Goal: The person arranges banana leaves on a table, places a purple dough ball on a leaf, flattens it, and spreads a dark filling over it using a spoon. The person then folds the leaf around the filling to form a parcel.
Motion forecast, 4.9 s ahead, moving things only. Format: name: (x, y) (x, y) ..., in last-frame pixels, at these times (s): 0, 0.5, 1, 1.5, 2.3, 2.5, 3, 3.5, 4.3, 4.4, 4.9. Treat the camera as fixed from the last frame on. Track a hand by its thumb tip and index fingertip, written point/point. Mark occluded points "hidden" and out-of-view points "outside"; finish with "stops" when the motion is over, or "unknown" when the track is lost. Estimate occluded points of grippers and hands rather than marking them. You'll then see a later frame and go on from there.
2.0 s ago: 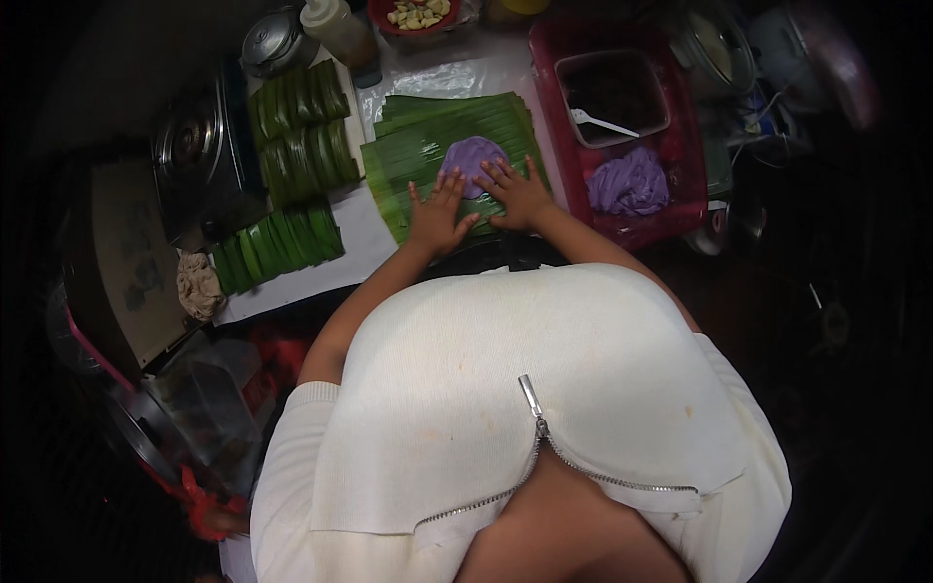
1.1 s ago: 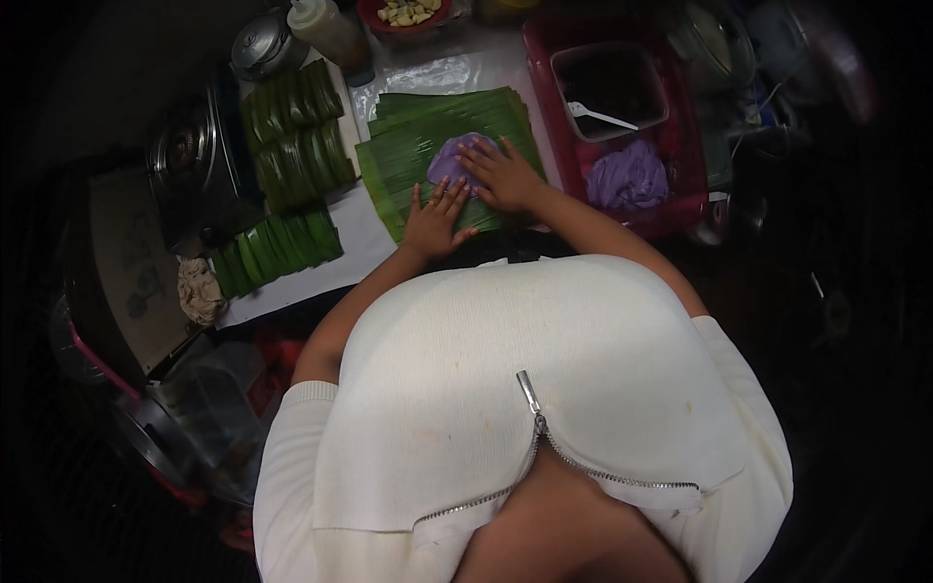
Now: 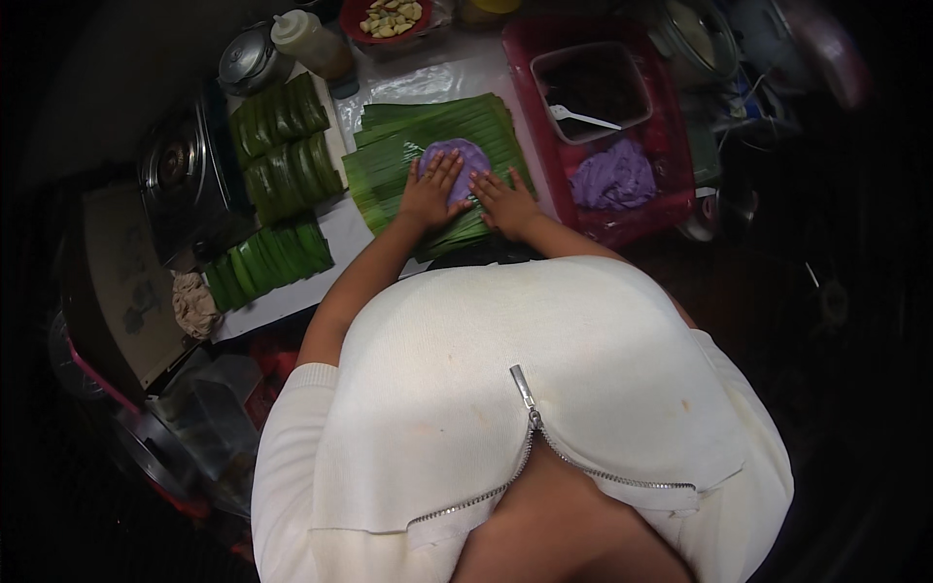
white plastic spoon: (582, 118) (582, 118) (586, 127) (591, 95) (577, 76) (574, 105) (584, 122) (586, 120) (507, 113) (462, 141) (442, 168)
left hand: (469, 201)/(460, 159) (481, 169)/(472, 141) (581, 129)/(569, 127) (574, 104)/(572, 100) (566, 81)/(557, 78) (566, 120)/(557, 110) (582, 129)/(579, 127) (580, 124)/(582, 120) (493, 116)/(502, 115) (451, 143)/(460, 142) (424, 191)/(431, 177)
right hand: (483, 216)/(472, 184) (544, 164)/(541, 149) (593, 139)/(599, 133) (564, 137)/(590, 132) (563, 139)/(588, 135) (561, 140)/(589, 134) (563, 150)/(582, 132) (568, 146)/(591, 129) (612, 172)/(614, 161) (613, 178)/(617, 165) (536, 176)/(534, 159)

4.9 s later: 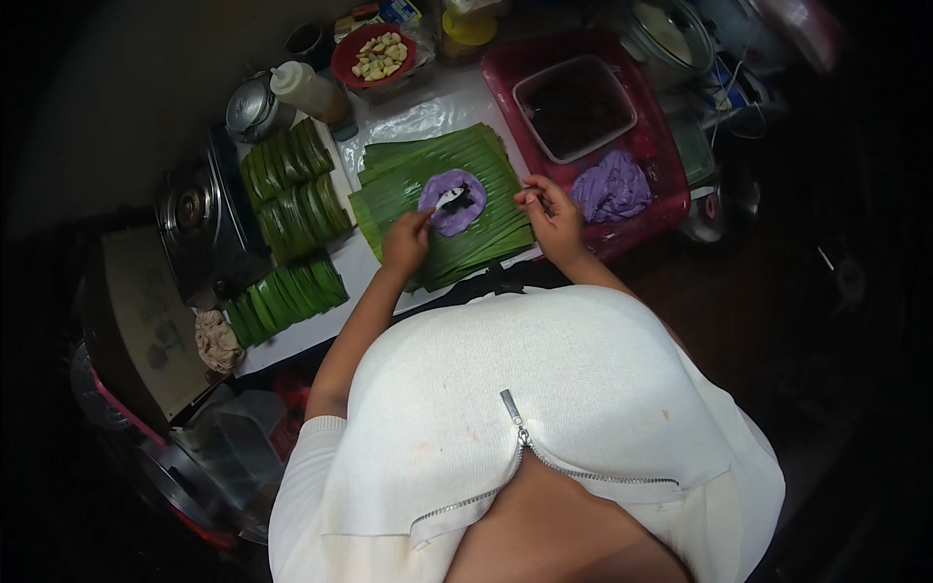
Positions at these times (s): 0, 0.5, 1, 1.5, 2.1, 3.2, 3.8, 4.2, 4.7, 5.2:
right hand: (528, 197)/(525, 181) (520, 194)/(513, 170) (515, 201)/(507, 176) (515, 203)/(507, 176) (515, 205)/(504, 177) (485, 228)/(481, 190) (486, 222)/(483, 184) (483, 223)/(481, 185) (485, 224)/(485, 185) (495, 217)/(493, 187)

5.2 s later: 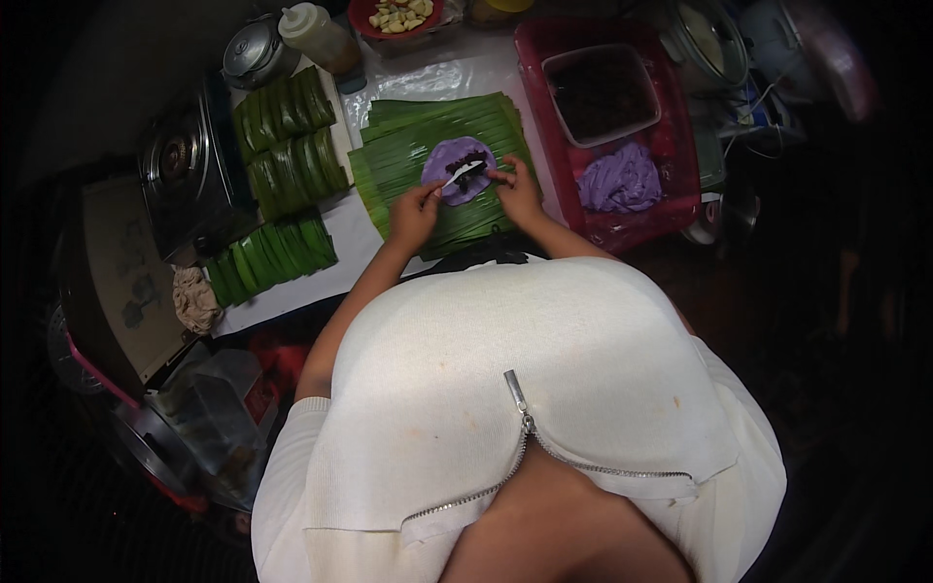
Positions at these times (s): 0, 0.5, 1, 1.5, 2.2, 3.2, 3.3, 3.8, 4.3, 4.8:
white plastic spoon: (456, 175) (446, 188) (452, 184) (466, 189) (443, 177) (455, 183) (454, 182) (436, 177) (586, 94) (582, 127)
left hand: (439, 191)/(443, 182) (426, 203)/(432, 193) (432, 201)/(438, 189) (448, 205)/(452, 193) (430, 195)/(432, 187) (440, 200)/(442, 190) (438, 197)/(440, 187) (420, 192)/(423, 183) (570, 105)/(567, 105) (570, 124)/(562, 122)
right hand: (499, 190)/(500, 159) (504, 187)/(501, 160) (503, 185)/(493, 152) (495, 183)/(469, 148) (496, 188)/(479, 171) (502, 175)/(487, 146) (503, 176)/(488, 147) (505, 185)/(492, 156) (625, 198)/(638, 179) (624, 207)/(637, 192)

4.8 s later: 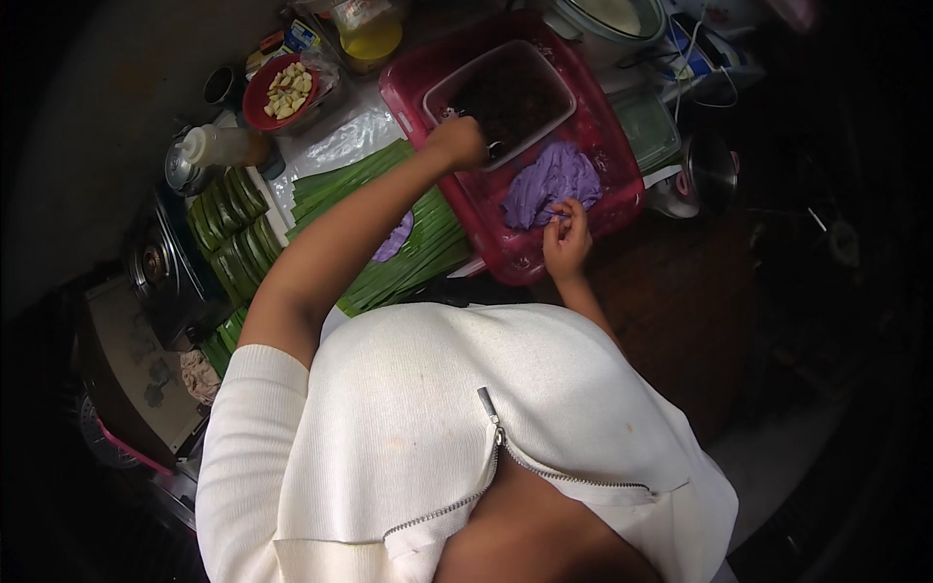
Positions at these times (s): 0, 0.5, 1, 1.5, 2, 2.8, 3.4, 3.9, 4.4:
white plastic spoon: (491, 146) (427, 171) (369, 238) (359, 238) (365, 250) (347, 249) (365, 239) (374, 234) (373, 236)
left hand: (477, 148)/(471, 147) (409, 173)/(414, 178) (357, 258)/(357, 249) (350, 257)/(351, 249) (356, 259)/(361, 254) (338, 265)/(339, 259) (355, 258)/(356, 249) (363, 254)/(364, 245) (366, 252)/(365, 244)
right hand: (556, 218)/(564, 199) (534, 205)/(533, 185) (419, 275)/(401, 267) (408, 277)/(376, 257) (391, 283)/(365, 250) (388, 262)/(368, 232) (405, 213)/(382, 191) (418, 211)/(392, 192) (420, 211)/(395, 191)

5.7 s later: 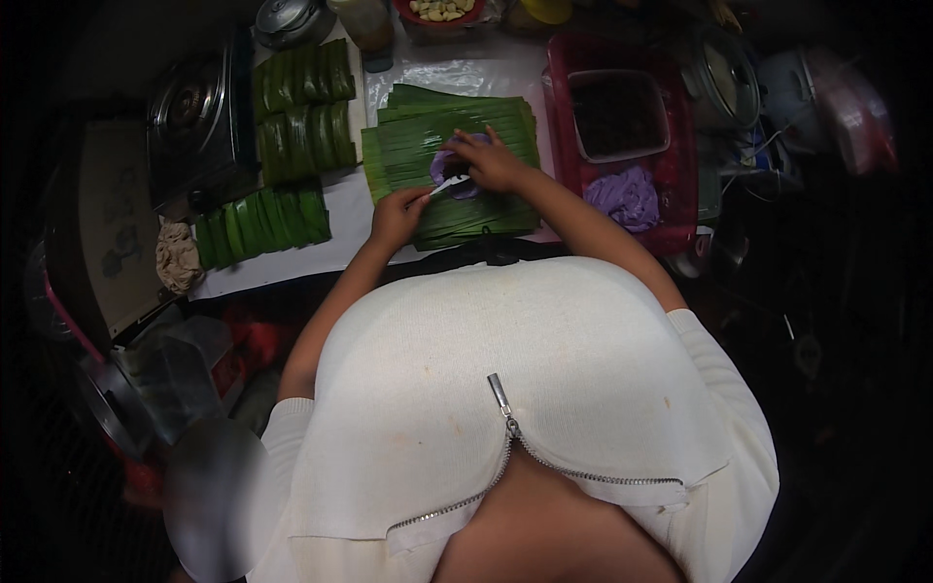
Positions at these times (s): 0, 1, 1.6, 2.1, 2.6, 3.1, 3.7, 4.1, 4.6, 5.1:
white plastic spoon: (445, 185) (431, 180) (456, 177) (463, 176) (471, 172) (447, 172) (442, 159) (600, 129) (584, 143) (584, 143)
left hand: (428, 198)/(430, 190) (412, 198)/(414, 190) (439, 193)/(440, 186) (450, 190)/(450, 181) (456, 187)/(455, 179) (433, 187)/(433, 181) (428, 174)/(430, 164) (577, 135)/(581, 129) (430, 135)/(430, 126) (449, 158)/(443, 147)
right hand: (477, 172)/(444, 149) (513, 157)/(491, 129) (514, 173)/(497, 143) (511, 179)/(495, 143) (521, 175)/(514, 143) (504, 176)/(497, 149) (494, 176)/(484, 146) (491, 165)/(495, 143) (485, 153)/(482, 131) (469, 145)/(467, 131)

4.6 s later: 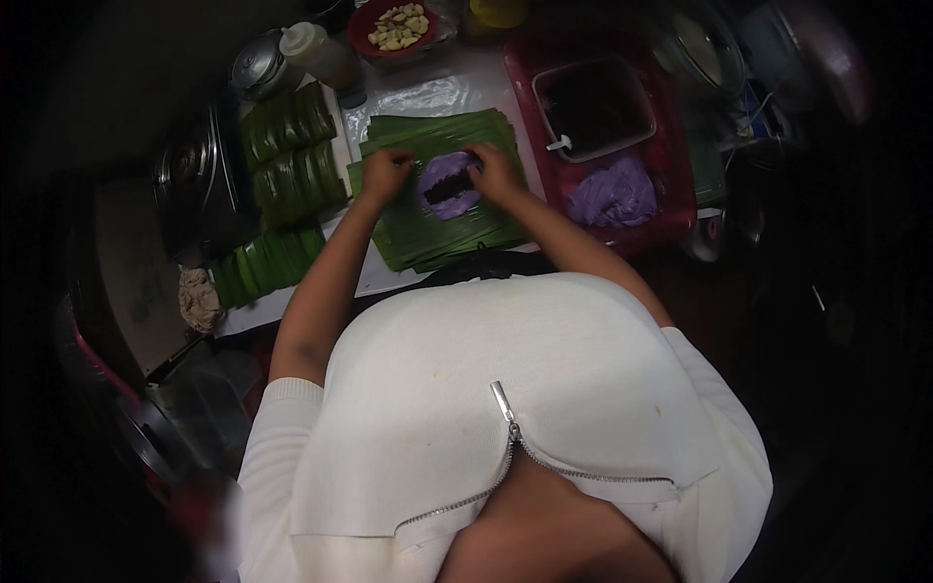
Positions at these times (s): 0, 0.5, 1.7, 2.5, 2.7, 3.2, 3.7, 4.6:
left hand: (415, 159)/(414, 150) (438, 178)/(432, 169) (458, 232)/(461, 203) (456, 218)/(463, 205) (452, 211)/(455, 200) (430, 179)/(431, 173) (456, 197)/(455, 170) (435, 211)/(422, 182)
right hand: (470, 169)/(464, 148) (456, 162)/(452, 149) (496, 224)/(473, 197) (483, 200)/(469, 190) (481, 200)/(468, 187) (469, 182)/(471, 169) (465, 163)/(475, 150) (459, 183)/(456, 169)

